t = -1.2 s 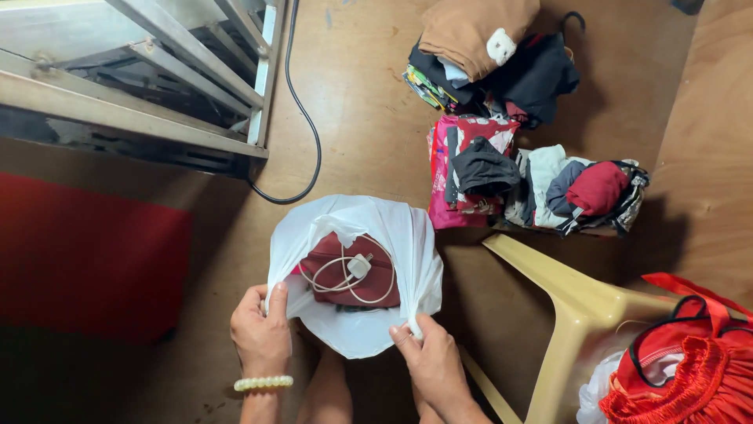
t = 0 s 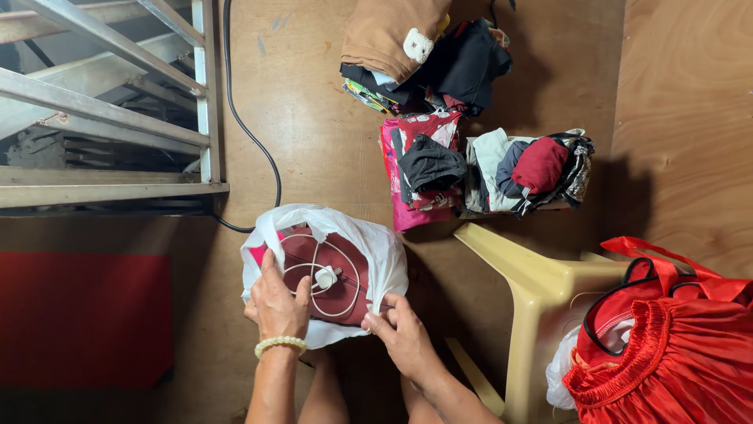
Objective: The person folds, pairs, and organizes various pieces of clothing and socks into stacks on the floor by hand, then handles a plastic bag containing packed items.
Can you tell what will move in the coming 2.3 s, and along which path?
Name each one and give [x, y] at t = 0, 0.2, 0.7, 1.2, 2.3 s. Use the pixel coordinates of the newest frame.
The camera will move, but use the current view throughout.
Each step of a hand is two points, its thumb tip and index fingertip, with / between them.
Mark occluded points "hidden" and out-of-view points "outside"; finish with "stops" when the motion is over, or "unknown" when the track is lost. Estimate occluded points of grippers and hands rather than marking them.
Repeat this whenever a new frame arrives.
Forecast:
white plastic bag packed with clothes and a charger: [325, 273] [326, 270] [292, 280] [288, 276] [319, 215]
left hand: [309, 280]/[267, 250] [289, 270]/[270, 251] [218, 242]/[208, 236] [265, 231]/[253, 217] [438, 194]/[427, 153]
right hand: [367, 316]/[372, 310] [364, 303]/[388, 270] [276, 387]/[299, 368] [256, 387]/[275, 361] [466, 172]/[476, 155]

